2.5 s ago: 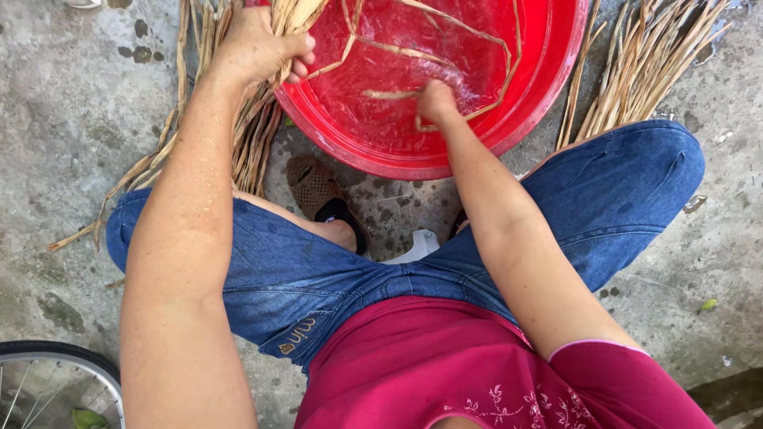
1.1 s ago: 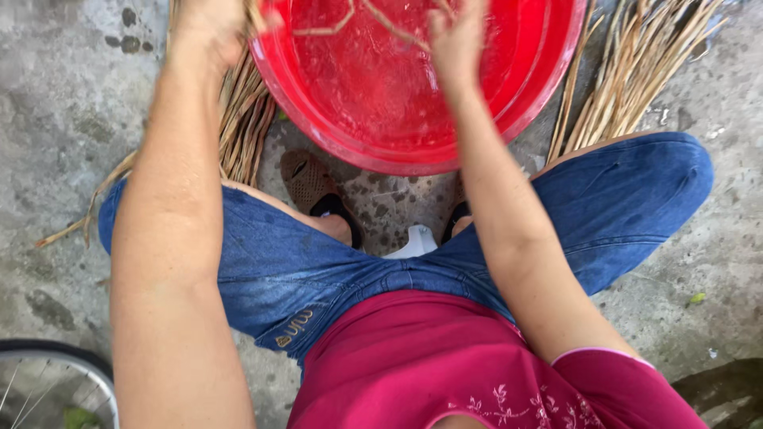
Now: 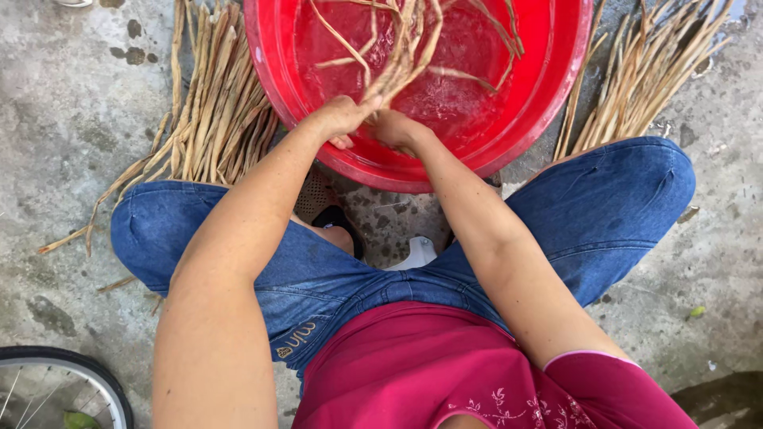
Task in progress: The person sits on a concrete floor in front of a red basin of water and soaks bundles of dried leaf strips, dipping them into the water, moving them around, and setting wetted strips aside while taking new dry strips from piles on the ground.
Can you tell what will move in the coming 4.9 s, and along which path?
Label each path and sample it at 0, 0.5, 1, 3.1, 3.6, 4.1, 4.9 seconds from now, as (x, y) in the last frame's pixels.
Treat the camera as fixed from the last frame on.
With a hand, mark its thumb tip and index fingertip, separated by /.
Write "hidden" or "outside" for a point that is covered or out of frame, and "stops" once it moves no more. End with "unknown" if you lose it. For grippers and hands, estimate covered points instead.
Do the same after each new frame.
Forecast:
bundle of dried leaf strips: (396, 69) (324, 66) (423, 28) (617, 174) (599, 167) hidden hidden
right hand: (365, 124)/(361, 117) (332, 142)/(343, 117) (420, 68)/(429, 63) (596, 191)/(599, 187) (562, 206)/(596, 208) (642, 31)/(640, 13) (486, 46)/(484, 19)

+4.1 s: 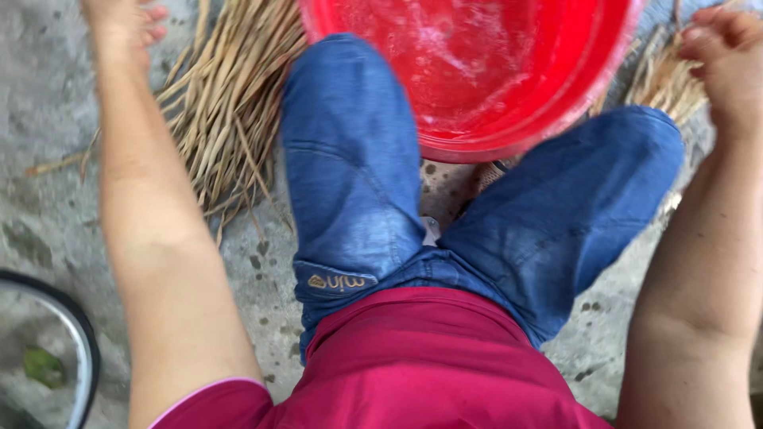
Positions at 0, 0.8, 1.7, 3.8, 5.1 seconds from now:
bundle of dried leaf strips: hidden hidden (199, 4) outside (441, 32)
left hand: outside (253, 72)/(192, 27) (207, 51)/(189, 29) outside (386, 81)/(379, 67)
right hand: (693, 36)/(694, 17) (549, 16)/outside (537, 15)/outside outside (413, 98)/(412, 72)

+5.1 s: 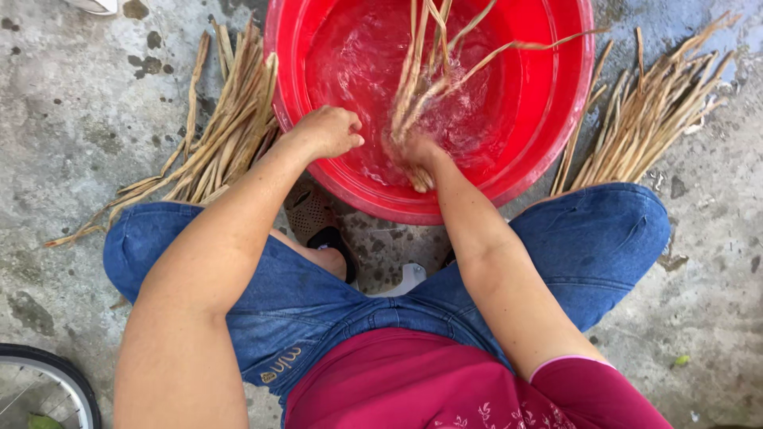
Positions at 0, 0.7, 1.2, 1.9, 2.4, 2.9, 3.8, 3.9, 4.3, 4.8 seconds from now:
bundle of dried leaf strips: (415, 89) (413, 70) (435, 113) (420, 102) (417, 88) (430, 81) (419, 93) (412, 96) (431, 88) (382, 80)
left hand: (363, 142)/(357, 127) (406, 114)/(396, 137) (386, 155)/(386, 163) (390, 120)/(368, 102) (407, 136)/(393, 135) (402, 120)/(399, 131) (287, 55)/(292, 39) (294, 56)/(299, 53) (324, 83)/(342, 82) (349, 96)/(353, 91)
right hand: (393, 150)/(391, 125) (398, 75)/(390, 67) (533, 28)/(517, 26) (448, 97)/(473, 95) (432, 124)/(446, 109) (385, 94)/(383, 118) (378, 105)/(389, 121) (368, 134)/(389, 130) (377, 141)/(400, 134) (352, 86)/(341, 81)

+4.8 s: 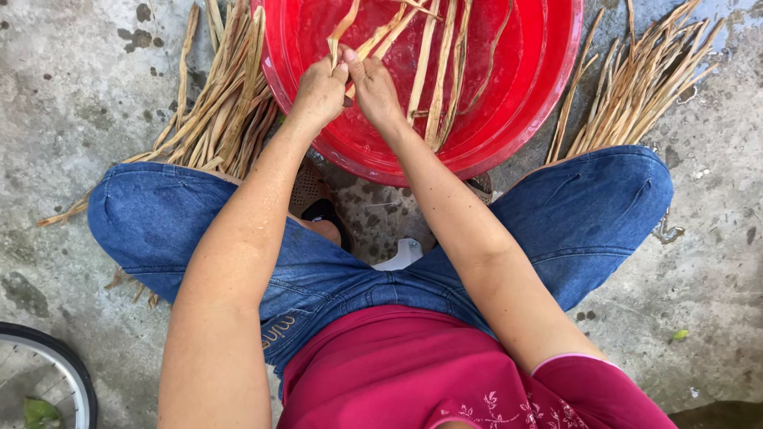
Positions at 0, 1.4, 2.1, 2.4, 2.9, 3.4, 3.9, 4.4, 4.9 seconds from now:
bundle of dried leaf strips: (376, 45) (190, 53) (339, 49) (338, 41) (339, 54) (177, 52) (300, 44) (347, 41) (346, 46)
left hand: (343, 64)/(347, 60) outside/(176, 19) (342, 70)/(339, 67) (345, 58)/(351, 72) (353, 79)/(349, 105) outside/(171, 32) (317, 60)/(326, 48) (354, 75)/(341, 62) (347, 73)/(357, 70)
right hand: (346, 50)/(335, 50) (403, 61)/(419, 42) (353, 71)/(355, 35) (379, 39)/(398, 13) (430, 28)/(414, 50) (512, 39)/(472, 38) (412, 86)/(404, 85) (363, 47)/(356, 52) (450, 30)/(443, 36)

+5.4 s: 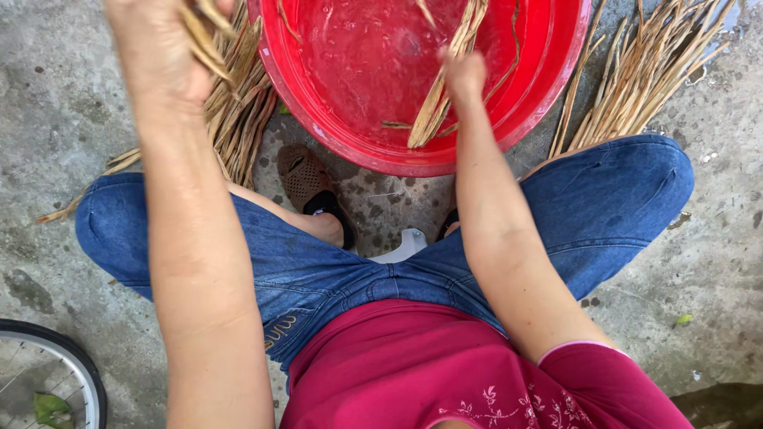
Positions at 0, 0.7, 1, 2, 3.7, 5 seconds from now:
bundle of dried leaf strips: (203, 33) (338, 31) (359, 29) hidden (225, 49) (324, 41)
left hand: outside (346, 57)/(342, 55) (366, 64)/(362, 75) unknown
right hand: (439, 39)/(458, 52) (384, 54)/(381, 59) (368, 38)/(365, 45) (491, 25)/(484, 45) (424, 64)/(415, 75) (379, 66)/(366, 85)

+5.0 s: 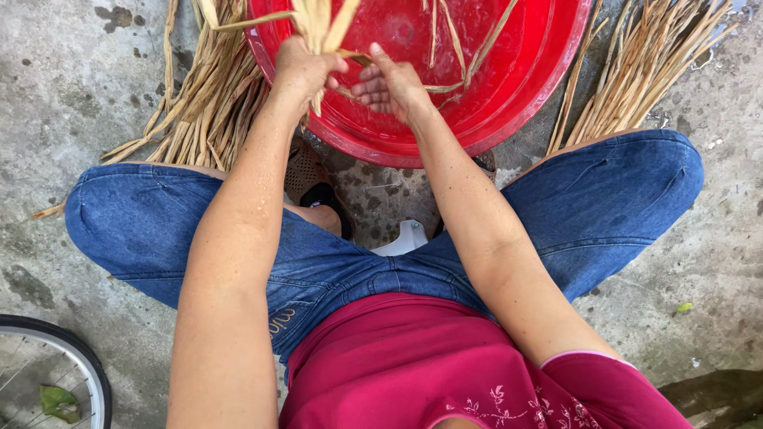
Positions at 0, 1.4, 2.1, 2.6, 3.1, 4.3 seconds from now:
bundle of dried leaf strips: (318, 26) outside (340, 18) (317, 11) (343, 23) (249, 43)
left hand: (342, 64)/(333, 53) outside (350, 49)/(341, 32) (338, 29)/(341, 29) (357, 52)/(360, 46) outside
right hand: (376, 52)/(363, 73) outside (366, 50)/(362, 48) outside/(411, 6) outside unknown

